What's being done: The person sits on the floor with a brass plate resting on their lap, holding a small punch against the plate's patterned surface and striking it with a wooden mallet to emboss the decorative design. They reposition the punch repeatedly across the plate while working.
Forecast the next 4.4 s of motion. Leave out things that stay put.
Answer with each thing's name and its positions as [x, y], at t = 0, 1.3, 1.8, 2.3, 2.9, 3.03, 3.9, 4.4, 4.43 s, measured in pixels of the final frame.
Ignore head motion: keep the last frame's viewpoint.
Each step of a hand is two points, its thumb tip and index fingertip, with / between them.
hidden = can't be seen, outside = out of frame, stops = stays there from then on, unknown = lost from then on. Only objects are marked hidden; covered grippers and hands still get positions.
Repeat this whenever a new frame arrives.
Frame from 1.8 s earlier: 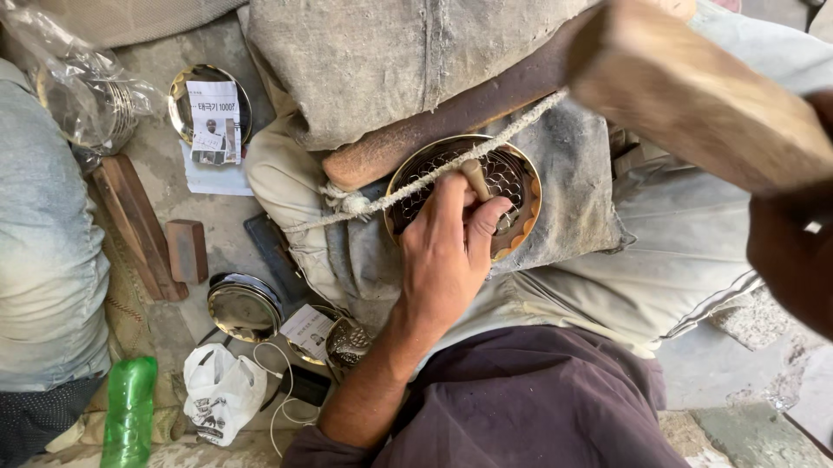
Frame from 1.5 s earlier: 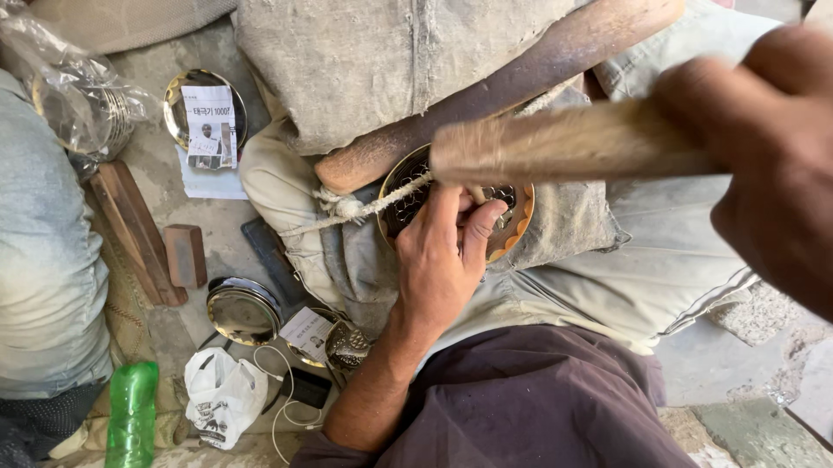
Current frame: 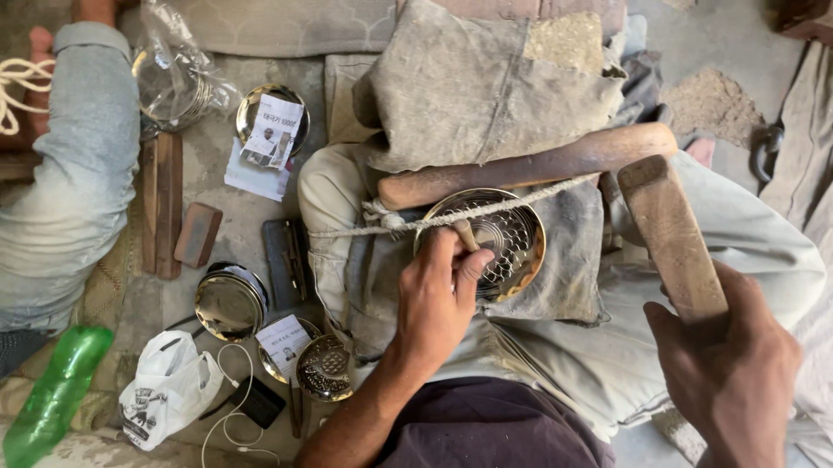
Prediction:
wooden block mallet: [679, 254] [686, 301] [616, 228] [481, 200] [567, 168] [588, 203] [665, 363] [708, 343] [711, 340]
small metal punch: [469, 239] [542, 268] [445, 242] [436, 252] [467, 232] [488, 230] [543, 298] [512, 236] [509, 234]
left hand: [489, 252]/[470, 244] [507, 266]/[532, 257] [467, 252]/[448, 254] [460, 255]/[442, 260] [485, 250]/[469, 235] [496, 255]/[486, 227] [516, 280]/[525, 285] [516, 262]/[511, 238] [513, 261]/[505, 238]
right hand: [655, 309]/[706, 268] [630, 333]/[667, 317] [627, 263]/[663, 233] [574, 197]/[552, 155] [653, 205]/[633, 170] [676, 229]/[659, 184] [612, 377]/[637, 369] [635, 366]/[678, 362] [640, 364]/[685, 359]

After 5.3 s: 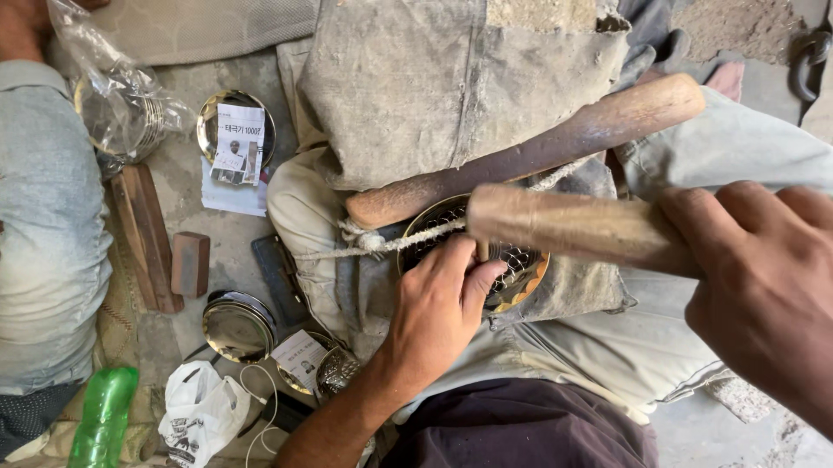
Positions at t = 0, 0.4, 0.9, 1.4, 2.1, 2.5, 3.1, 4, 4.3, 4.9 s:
wooden block mallet: [605, 231] [619, 184] [691, 305] [665, 316] [687, 279] [552, 380] [575, 324] [620, 212] [575, 162] [504, 212]
small metal punch: [483, 250] [484, 245] [554, 274] [448, 248] [355, 279] [346, 307] [384, 281] [474, 235] [451, 237] [441, 258]
left hand: [502, 264]/[484, 251] [507, 264]/[488, 255] [530, 287]/[543, 272] [456, 266]/[464, 262] [376, 290]/[357, 266] [368, 318]/[349, 294] [411, 291]/[399, 283] [484, 251]/[467, 228] [473, 257]/[453, 243] [473, 268]/[448, 273]
right hand: [699, 243]/[670, 197] [690, 230]/[699, 181] [700, 331]/[732, 303] [630, 355]/[669, 321] [627, 274]/[704, 252] [817, 175]/[829, 176] [562, 272]/[572, 238] [709, 193]/[729, 142] [710, 189]/[693, 136] [660, 191]/[634, 146]

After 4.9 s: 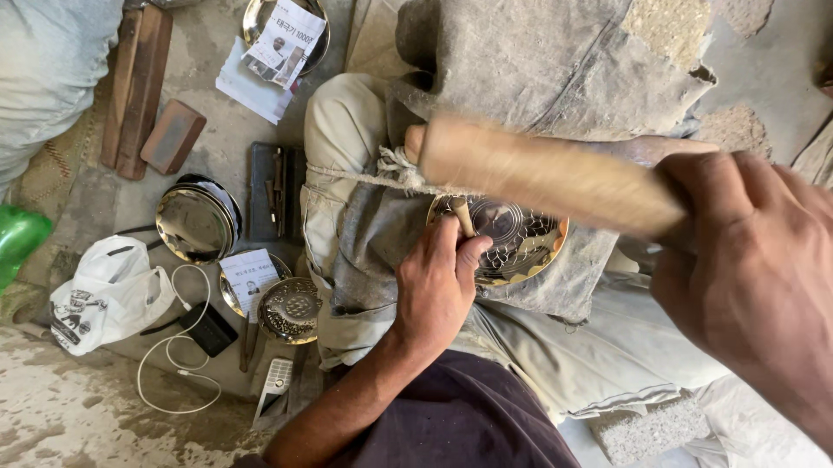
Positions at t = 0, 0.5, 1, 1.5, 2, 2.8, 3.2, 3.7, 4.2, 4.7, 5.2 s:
wooden block mallet: [573, 182] [567, 200] [707, 236] [679, 247] [600, 305] [698, 336] [613, 263] [551, 199] [625, 264] [609, 285] [569, 223]
small metal punch: [465, 220] [472, 224] [520, 217] [518, 223] [517, 238] [507, 231] [510, 235] [456, 224] [509, 236] [525, 254] [467, 232]
left hand: [488, 238]/[465, 235] [491, 243]/[467, 241] [510, 245]/[508, 215] [507, 251]/[518, 215] [500, 262]/[515, 247] [505, 257]/[505, 224] [500, 259]/[503, 229] [479, 243]/[456, 237] [502, 260]/[498, 237] [497, 255]/[514, 246] [487, 247]/[463, 241]
right hand: [673, 222]/[670, 180] [687, 256]/[672, 201] [658, 318]/[718, 293] [645, 307]/[683, 282] [591, 361]/[627, 353] [615, 367]/[656, 365] [651, 320]/[680, 280] [660, 258]/[645, 210] [665, 315]/[679, 288] [633, 338]/[662, 314] [644, 247]/[644, 202]

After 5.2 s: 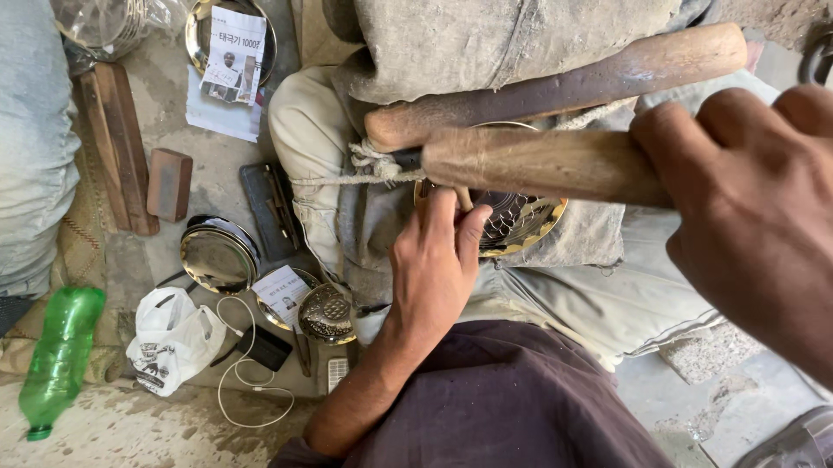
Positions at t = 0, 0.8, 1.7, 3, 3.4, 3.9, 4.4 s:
wooden block mallet: [566, 166] [720, 306] [634, 183] [579, 160] [740, 78] [629, 159] [670, 270]
small metal punch: [465, 200] [561, 241] [506, 193] [462, 191] [467, 189] [495, 184] [563, 228]
left hand: [491, 210]/[464, 210] [526, 247]/[536, 236] [507, 217]/[496, 193] [483, 205]/[460, 196] [494, 202]/[471, 191] [511, 207]/[492, 186] [524, 226]/[543, 219]
right hand: [664, 165]/[653, 113] [643, 332]/[688, 316] [709, 203]/[709, 152] [687, 177]/[671, 132] [693, 158]/[691, 107] [741, 203]/[735, 143] [665, 293]/[695, 275]

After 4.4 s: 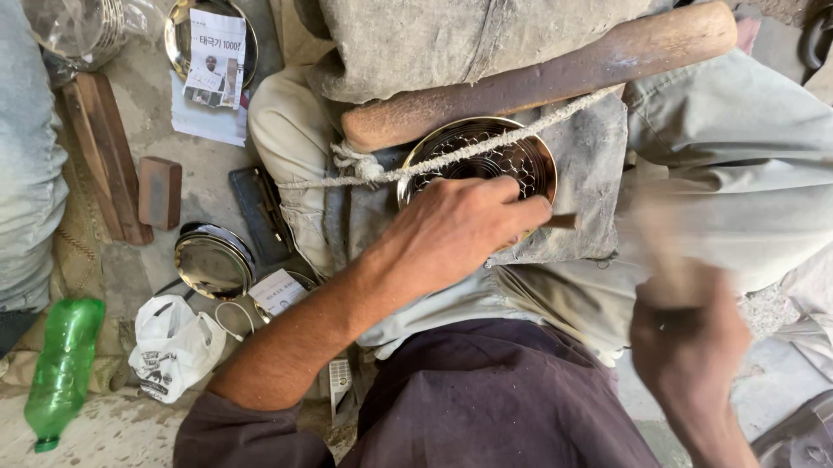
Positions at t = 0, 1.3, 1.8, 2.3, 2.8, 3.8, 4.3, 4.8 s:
wooden block mallet: [666, 260] [690, 126] [649, 259] [614, 66] [646, 169] [597, 193] [640, 143] [731, 279]
small metal punch: [553, 221] [498, 182] [544, 215] [444, 198] [504, 190] [350, 181] [346, 182] [527, 178]
left hand: [512, 221]/[532, 212] [506, 207]/[499, 175] [504, 216]/[530, 202] [481, 207]/[454, 210] [510, 214]/[497, 189] [374, 192]/[351, 167] [383, 204]/[367, 182] [527, 201]/[538, 155]
right hand: [661, 283]/[692, 264] [719, 187]/[728, 135] [668, 288]/[694, 265] [661, 150]/[695, 79] [738, 213]/[754, 158] [549, 232]/[593, 189] [571, 185]/[635, 151] [646, 319]/[692, 272]

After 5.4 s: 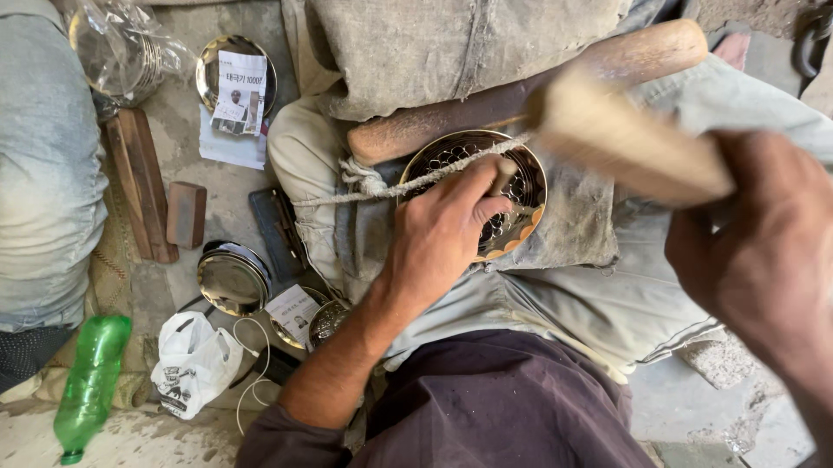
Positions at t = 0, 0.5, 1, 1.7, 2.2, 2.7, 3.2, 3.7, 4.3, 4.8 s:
wooden block mallet: [644, 146] [588, 142] [712, 156] [650, 172] [615, 150] [658, 257] [727, 313] [636, 212] [597, 162] [726, 207]
small metal punch: [500, 179] [463, 191] [533, 191] [512, 191] [494, 193] [552, 220] [557, 255] [527, 206] [468, 199] [448, 190]
left hand: [510, 200]/[507, 161] [488, 200]/[467, 184] [522, 209]/[533, 182] [506, 206]/[512, 179] [508, 210]/[492, 188] [521, 223]/[549, 214] [521, 242]/[563, 243] [512, 219]/[531, 188] [491, 212]/[470, 206] [466, 207]/[456, 189]
right hand: [679, 189]/[699, 153] [698, 143]/[674, 104] [729, 224]/[738, 185] [684, 215]/[711, 175] [696, 173]/[683, 140] [686, 295]/[717, 280] [650, 328]/[693, 323] [691, 251]/[715, 223] [709, 173]/[677, 133] [750, 257]/[758, 227]

